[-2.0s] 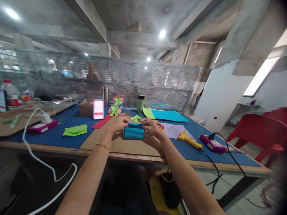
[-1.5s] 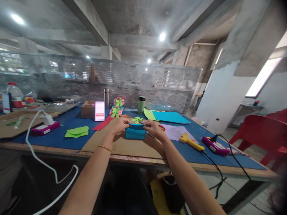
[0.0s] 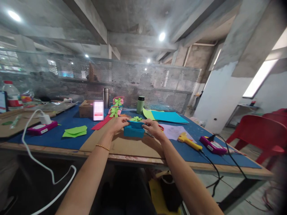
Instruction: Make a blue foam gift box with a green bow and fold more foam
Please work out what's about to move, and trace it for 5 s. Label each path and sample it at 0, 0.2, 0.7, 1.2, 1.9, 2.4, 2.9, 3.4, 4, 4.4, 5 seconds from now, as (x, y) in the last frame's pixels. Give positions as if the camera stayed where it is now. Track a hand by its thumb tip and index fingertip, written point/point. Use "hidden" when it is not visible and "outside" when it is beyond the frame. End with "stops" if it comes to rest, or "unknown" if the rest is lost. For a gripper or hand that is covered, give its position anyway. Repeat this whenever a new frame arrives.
blue foam gift box: (134, 130) (134, 130) (132, 126) (134, 124) (133, 121) (139, 117) (136, 118) (137, 120) (139, 119) stops
left hand: (131, 124)/(131, 123) (131, 124)/(131, 123) (129, 121)/(128, 119) (130, 118)/(130, 116) (133, 121)/(131, 118) (133, 119)/(132, 118) (133, 122)/(130, 121) (136, 124)/(137, 122) (136, 125)/(138, 119) unknown
right hand: (142, 125)/(143, 127) (142, 124)/(141, 125) (146, 118)/(145, 122) unknown

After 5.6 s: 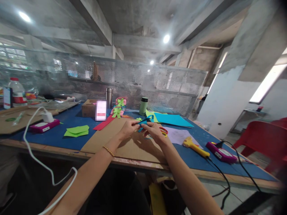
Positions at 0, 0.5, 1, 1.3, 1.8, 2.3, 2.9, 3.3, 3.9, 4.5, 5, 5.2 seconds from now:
blue foam gift box: (145, 121) (145, 121) (145, 122) (145, 122) (145, 122) (144, 121) (145, 122) (143, 122) (147, 129) (138, 128) (145, 128) (145, 127)
left hand: (142, 126)/(144, 124) (142, 126)/(144, 125) (142, 125)/(144, 125) (142, 125)/(143, 125) (142, 124)/(142, 125) (141, 123)/(141, 125) (142, 122)/(142, 125) (139, 115)/(144, 110) (143, 131)/(145, 129) (143, 125)/(143, 124) (150, 124)/(148, 123) (150, 125)/(148, 124)
right hand: (140, 125)/(141, 129) (141, 125)/(141, 129) (141, 124)/(141, 129) (141, 124)/(141, 129) (141, 124)/(141, 129) (140, 126)/(142, 127) (140, 125)/(141, 129) (145, 127)/(147, 132) (152, 133)/(148, 129) (150, 123)/(149, 121) stops

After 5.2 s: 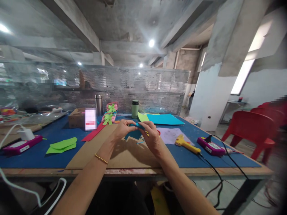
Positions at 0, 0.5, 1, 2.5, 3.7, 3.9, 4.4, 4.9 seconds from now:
blue foam gift box: (135, 131) (133, 136) (131, 137) (133, 133) (135, 133) (137, 134) stops
yellow hot glue gun: (187, 145) (187, 145) (187, 145) (182, 142) (176, 133) (166, 135) (157, 138) (157, 139)
left hand: (139, 129)/(138, 128) (137, 132)/(136, 132) (136, 132)/(134, 131) (136, 134)/(133, 132) (136, 134)/(133, 132) (136, 135)/(135, 134) (137, 137)/(137, 138) (137, 138)/(138, 138)
right hand: (140, 129)/(138, 123) (139, 133)/(135, 125) (139, 133)/(134, 129) (178, 141)/(176, 141) (178, 136)/(175, 142) (169, 138)/(164, 143) (161, 141)/(159, 146) (161, 142)/(159, 147)

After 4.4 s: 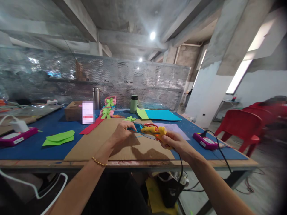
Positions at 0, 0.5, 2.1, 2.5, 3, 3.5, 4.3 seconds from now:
blue foam gift box: (137, 128) (138, 128) (136, 130) (131, 128) (130, 128) (130, 120) (128, 132)
yellow hot glue gun: (157, 132) (158, 133) (181, 127) (177, 135) (176, 137) (181, 140) (181, 140)
left hand: (137, 131)/(137, 132) (137, 132)/(137, 132) (136, 129)/(136, 126) (131, 120)/(129, 120) (130, 119)/(127, 117) (124, 111)/(122, 110) (123, 122)/(125, 110)
right hand: (161, 135)/(158, 140) (161, 136)/(158, 141) (182, 130)/(177, 133) (177, 136)/(178, 136) (177, 139)/(178, 135) (147, 135)/(143, 135) (144, 135)/(140, 129)

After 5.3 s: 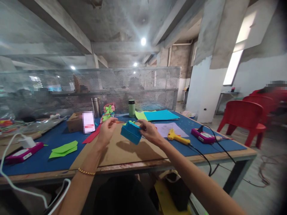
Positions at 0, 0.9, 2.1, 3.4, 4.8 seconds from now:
blue foam gift box: (131, 133) (135, 127) (134, 131) (130, 124) (129, 125)
left hand: (120, 125)/(120, 121) (140, 136)/(138, 135) (138, 139)/(134, 143) (136, 127)/(135, 131) (136, 128)/(135, 132)
right hand: (141, 131)/(136, 122) (140, 129)/(137, 123) (138, 129)/(135, 123) (134, 133)/(135, 134) (136, 131)/(137, 135)

